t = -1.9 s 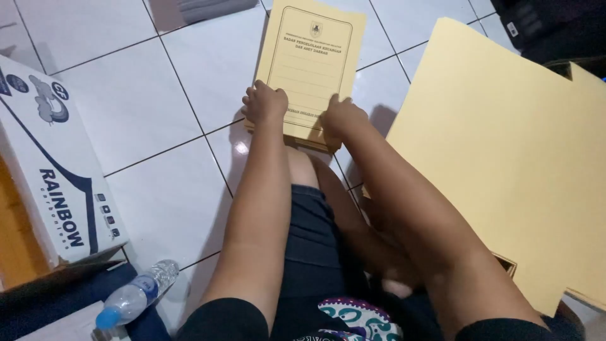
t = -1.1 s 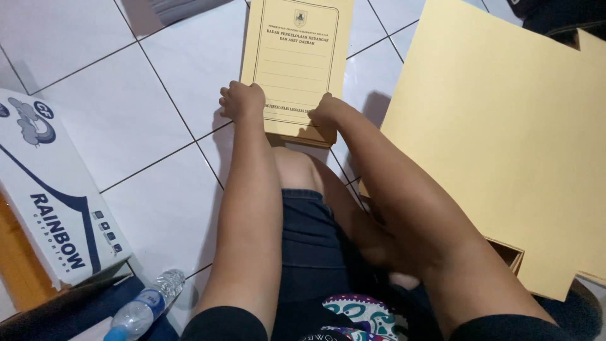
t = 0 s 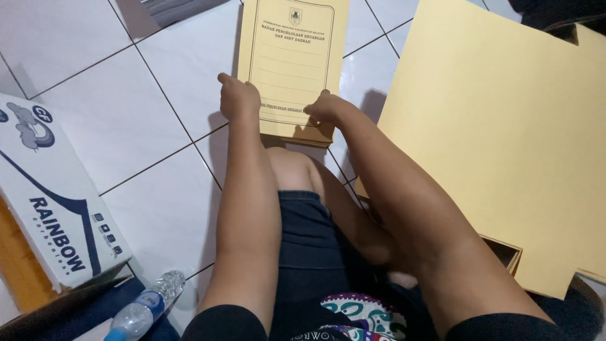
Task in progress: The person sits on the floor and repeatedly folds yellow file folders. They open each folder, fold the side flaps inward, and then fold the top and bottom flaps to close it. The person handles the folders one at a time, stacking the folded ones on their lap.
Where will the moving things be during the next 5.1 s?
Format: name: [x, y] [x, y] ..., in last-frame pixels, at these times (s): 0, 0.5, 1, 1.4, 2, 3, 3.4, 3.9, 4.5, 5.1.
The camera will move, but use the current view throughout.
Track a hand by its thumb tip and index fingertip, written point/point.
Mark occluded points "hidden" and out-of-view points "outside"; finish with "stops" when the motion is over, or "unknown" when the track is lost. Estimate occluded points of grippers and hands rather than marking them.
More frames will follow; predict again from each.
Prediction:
yellow printed file folder: [291, 63] [286, 9] [575, 151] [560, 171] [551, 143] [524, 126] [517, 145] [528, 160] [526, 168] [524, 158]
stack of opened yellow folders: [500, 137] [500, 137] [450, 114] [450, 119] [456, 96] [442, 82] [434, 100] [428, 112] [438, 118] [421, 120]
left hand: [246, 85]/[229, 81] [229, 83]/[234, 72] [380, 133]/[354, 107] [364, 142]/[351, 139] [365, 117]/[352, 114] [351, 100]/[332, 100] [350, 124]/[321, 117] [335, 125]/[304, 119] [336, 123]/[313, 116] [331, 126]/[308, 124]
right hand: [303, 112]/[321, 104] [336, 68]/[379, 28] outside [584, 228]/[595, 218] [581, 200]/[589, 195] [556, 180]/[553, 165] [551, 195]/[562, 188] [565, 214]/[569, 211] [567, 223]/[577, 211] [579, 200]/[580, 198]

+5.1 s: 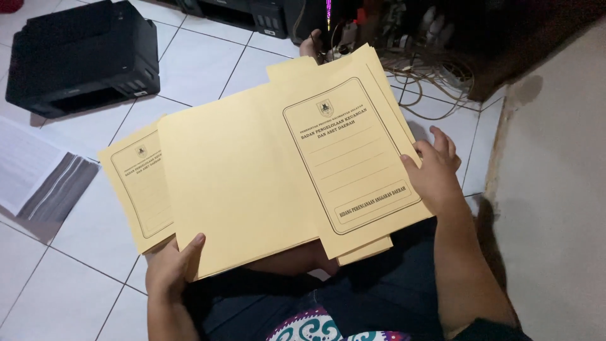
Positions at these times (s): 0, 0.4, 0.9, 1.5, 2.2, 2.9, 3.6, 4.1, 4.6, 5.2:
yellow printed file folder: [352, 154] [353, 148] [362, 148] [356, 142] [346, 150] [341, 151] [339, 153] [307, 147] [287, 167] [281, 172]
left hand: [199, 238]/[191, 242] [202, 242]/[195, 240] [200, 238]/[193, 236] [300, 182]/[298, 161] [294, 193]/[283, 163] [291, 195]/[281, 166] [290, 196]/[283, 169] [286, 193]/[282, 169] [172, 194]/[202, 176] [178, 215]/[173, 214]
right hand: [406, 159]/[411, 154] [407, 159]/[415, 156] [413, 166]/[416, 165] [413, 159]/[415, 145] [402, 165]/[405, 143] [391, 163]/[401, 140] [421, 155]/[404, 129] [320, 244]/[325, 204] [292, 240]/[287, 198] [375, 172]/[391, 154]

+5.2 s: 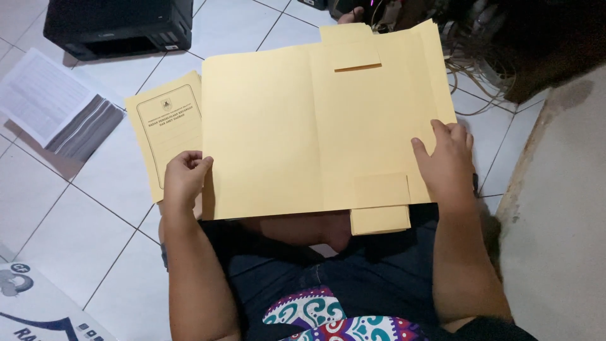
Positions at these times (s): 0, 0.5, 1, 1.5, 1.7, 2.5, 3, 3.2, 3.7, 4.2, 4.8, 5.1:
left hand: [208, 161]/[203, 160] [205, 157]/[202, 155] [204, 159]/[200, 156] [276, 134]/[269, 116] [328, 134]/[326, 114] [323, 133]/[321, 113] [320, 133]/[319, 113] [320, 133]/[318, 114] [319, 133]/[318, 114] [317, 135]/[316, 113] [316, 135]/[315, 115] [323, 139]/[315, 114]
right hand: [415, 141]/[433, 126] [408, 146]/[422, 125] [412, 147]/[428, 124] [415, 143]/[422, 123] [416, 146]/[422, 123] [437, 129]/[449, 104] [412, 128]/[432, 105] [411, 128]/[431, 105] [405, 131]/[422, 106] [389, 67]/[407, 39] [386, 58]/[404, 31] [384, 57]/[403, 29]

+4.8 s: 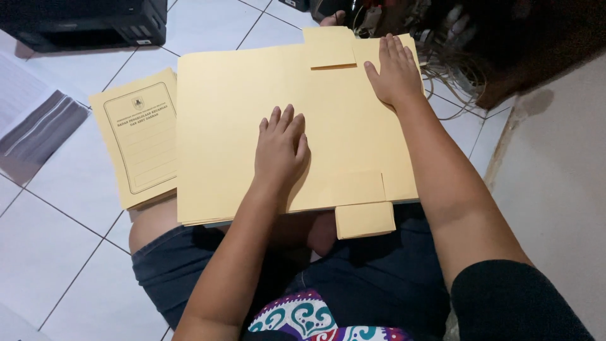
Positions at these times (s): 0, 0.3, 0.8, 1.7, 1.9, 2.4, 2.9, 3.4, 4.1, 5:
left hand: [302, 137]/[301, 117] [308, 141]/[300, 115] [306, 139]/[301, 115] [308, 140]/[303, 115] [308, 140]/[303, 115] [306, 141]/[299, 115] [305, 140]/[297, 115] [303, 141]/[295, 116] [302, 141]/[295, 116] [303, 140]/[289, 115]
right hand: [369, 63]/[386, 38] [368, 61]/[385, 35] [355, 107]/[373, 75] [336, 227]/[329, 152] [364, 217]/[356, 143] [345, 209]/[348, 141] [308, 108]/[330, 76] [305, 77]/[318, 47] [313, 59]/[326, 19] [384, 102]/[397, 76]

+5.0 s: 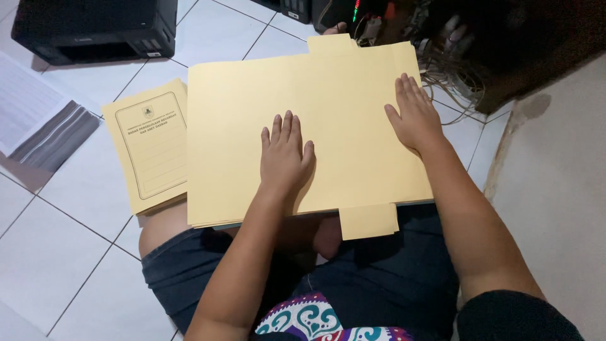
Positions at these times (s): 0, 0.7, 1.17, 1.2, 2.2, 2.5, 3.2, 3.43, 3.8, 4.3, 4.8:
right hand: [387, 106]/[399, 82] [387, 72]/[390, 50] [379, 94]/[389, 69] [378, 96]/[389, 70] [377, 96]/[387, 74] [376, 97]/[387, 74] [377, 97]/[387, 74] [376, 97]/[386, 74] [376, 97]/[386, 74] [377, 98]/[385, 72] [373, 96]/[380, 74]

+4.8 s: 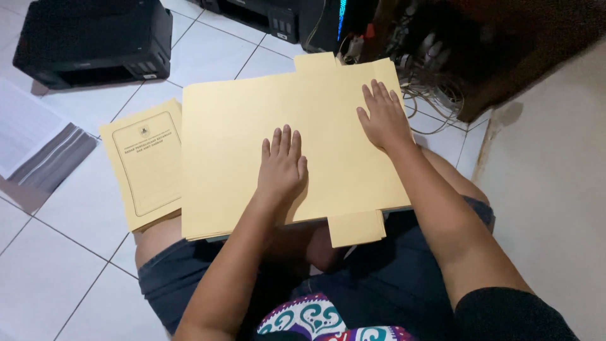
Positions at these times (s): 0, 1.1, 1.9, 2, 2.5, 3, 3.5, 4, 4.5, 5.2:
yellow printed file folder: [295, 149] [288, 158] [284, 143] [282, 142] [270, 145] stops
yellow printed file folder: [148, 165] [148, 165] [148, 165] [148, 165] [148, 165] [169, 141] [163, 149] [156, 150] [42, 154] [346, 141]
left hand: [302, 157]/[295, 135] [295, 143]/[287, 119] [235, 191]/[220, 169] [219, 187]/[199, 169] [166, 157]/[154, 154] [142, 175]/[136, 180] [136, 182]/[138, 185] [121, 180]/[116, 179] outside [292, 164]/[291, 145]
right hand: [358, 109]/[365, 88] [353, 108]/[369, 86] [265, 112]/[268, 88] [263, 111]/[267, 87] [219, 143]/[222, 112] [229, 160]/[226, 140] [202, 158]/[210, 142] [205, 158]/[208, 137] [155, 113]/[147, 85] [388, 154]/[400, 131]

